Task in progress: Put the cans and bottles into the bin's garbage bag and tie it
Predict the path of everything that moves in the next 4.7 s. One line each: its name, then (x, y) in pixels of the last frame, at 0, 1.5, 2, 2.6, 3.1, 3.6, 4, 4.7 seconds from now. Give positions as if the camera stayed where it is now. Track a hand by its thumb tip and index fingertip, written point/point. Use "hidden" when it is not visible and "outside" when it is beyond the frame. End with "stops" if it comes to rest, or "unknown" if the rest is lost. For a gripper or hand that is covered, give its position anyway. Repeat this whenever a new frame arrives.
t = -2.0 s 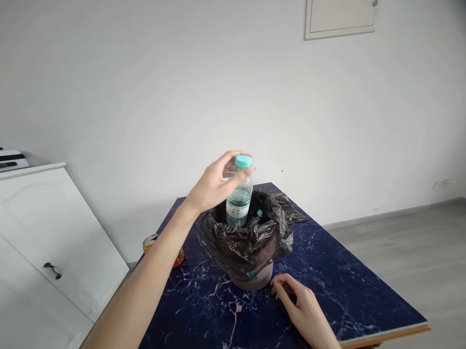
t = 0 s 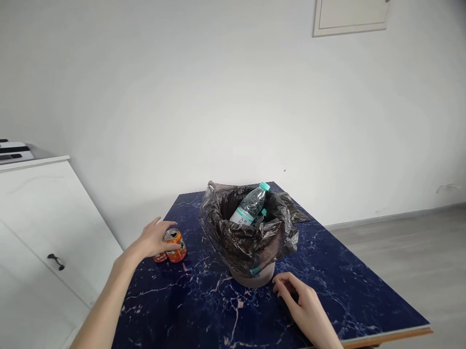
orange soda can: (175, 246) (238, 195) (230, 202) (230, 201) (241, 207) (259, 221) stops
left hand: (181, 245)/(177, 225) (245, 190)/(231, 161) (240, 199)/(228, 175) (240, 195)/(233, 184) (254, 212)/(250, 190) (274, 218)/(266, 198) (223, 181)/(225, 178) (165, 242)/(162, 231)

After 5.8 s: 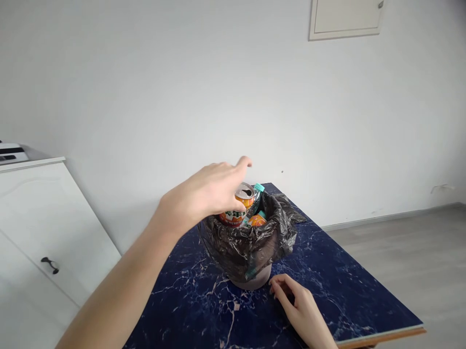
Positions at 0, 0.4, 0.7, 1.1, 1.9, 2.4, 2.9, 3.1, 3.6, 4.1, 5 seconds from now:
orange soda can: (237, 206) (247, 214) (239, 215) (239, 215) (239, 215) (239, 215) hidden hidden hidden hidden hidden
black garbage bag: (248, 241) (248, 241) (248, 241) (248, 241) (247, 215) (246, 199) (247, 209) (247, 209) (247, 208) (247, 214) (236, 207)
left hand: (244, 208)/(248, 171) (252, 223)/(255, 198) (237, 192)/(235, 181) (198, 199)/(200, 202) (201, 190)/(200, 177) (175, 190)/(170, 184) (169, 195)/(169, 194) (193, 191)/(192, 185) (194, 190)/(196, 194) (176, 204)/(180, 210) (300, 208)/(295, 205)
right hand: (273, 283)/(271, 290) (273, 283)/(272, 291) (272, 281)/(271, 290) (298, 227)/(286, 223) (292, 172)/(290, 167) (340, 172)/(336, 170) (337, 196)/(327, 193) (315, 186)/(307, 181) (311, 177)/(312, 184) (339, 201)/(343, 209) (320, 170)/(322, 186)

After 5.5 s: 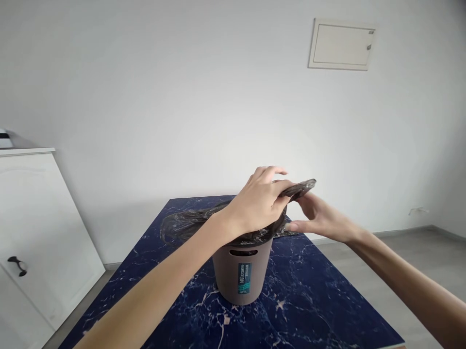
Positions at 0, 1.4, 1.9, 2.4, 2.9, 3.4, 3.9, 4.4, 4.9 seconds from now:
black garbage bag: (251, 225) (231, 218) (229, 219) (233, 220) (236, 213) (239, 219) (233, 222) (243, 226) (243, 226)
left hand: (288, 194)/(296, 196) (207, 229)/(202, 187) (201, 205)/(202, 215) (230, 184)/(231, 190) (251, 214)/(247, 195) (236, 190)/(239, 202) (204, 178)/(203, 193) (251, 215)/(233, 216) (245, 224)/(240, 222)
right hand: (285, 225)/(276, 194) (227, 228)/(224, 212) (234, 217)/(234, 216) (222, 206)/(230, 207) (229, 197)/(229, 201) (243, 173)/(241, 181) (260, 174)/(266, 186) (244, 181)/(252, 204) (280, 186)/(272, 195)

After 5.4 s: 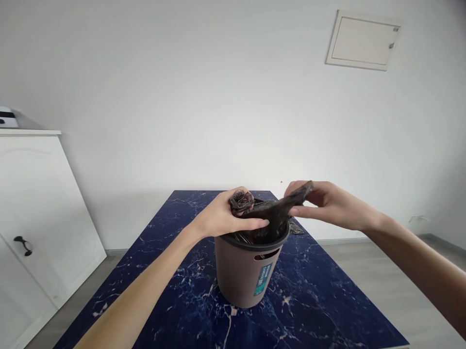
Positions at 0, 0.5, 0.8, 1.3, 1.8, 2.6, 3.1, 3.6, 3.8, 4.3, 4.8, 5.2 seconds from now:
black garbage bag: (262, 217) (263, 215) (262, 218) (255, 224) (257, 225) (254, 233) (258, 217) (261, 225) (252, 218) stops
left hand: (267, 225)/(250, 213) (264, 216)/(253, 210) (263, 213)/(245, 208) (241, 185)/(239, 208) (233, 183)/(233, 212) (278, 205)/(280, 205) (274, 231)/(244, 224) (255, 204)/(258, 221) (246, 195)/(242, 209) (240, 190)/(234, 203) (245, 194)/(239, 206) (244, 194)/(252, 205)
right hand: (288, 213)/(286, 210) (269, 222)/(260, 195) (275, 177)/(268, 195) (296, 175)/(295, 194) (295, 188)/(288, 210) (236, 210)/(234, 219) (232, 188)/(243, 217) (245, 177)/(251, 205) (254, 186)/(248, 188) (285, 203)/(273, 186) (285, 159)/(278, 182) (252, 187)/(254, 195)

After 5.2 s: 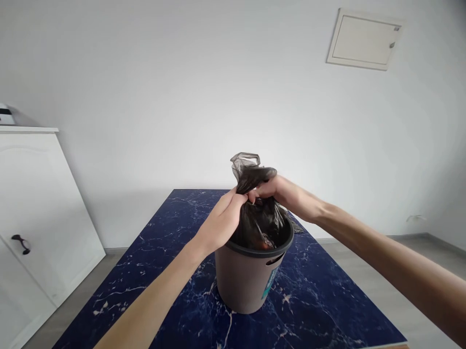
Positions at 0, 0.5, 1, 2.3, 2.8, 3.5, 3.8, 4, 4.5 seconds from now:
black garbage bag: (258, 215) (270, 222) (264, 227) (259, 226) (254, 225) (258, 225) stops
left hand: (246, 192)/(254, 203) (261, 207)/(265, 210) (261, 209)/(264, 221) (267, 194)/(268, 198) (255, 196)/(252, 200) (251, 192)/(243, 201) (249, 192)/(243, 191) (258, 198)/(248, 205) (255, 201)/(246, 209)
right hand: (255, 185)/(256, 193) (246, 179)/(239, 193) (266, 200)/(262, 217) (284, 208)/(271, 203) (280, 210)/(250, 188) (298, 229)/(268, 203) (297, 228)/(267, 204) (296, 229)/(268, 204) (298, 217)/(293, 222)

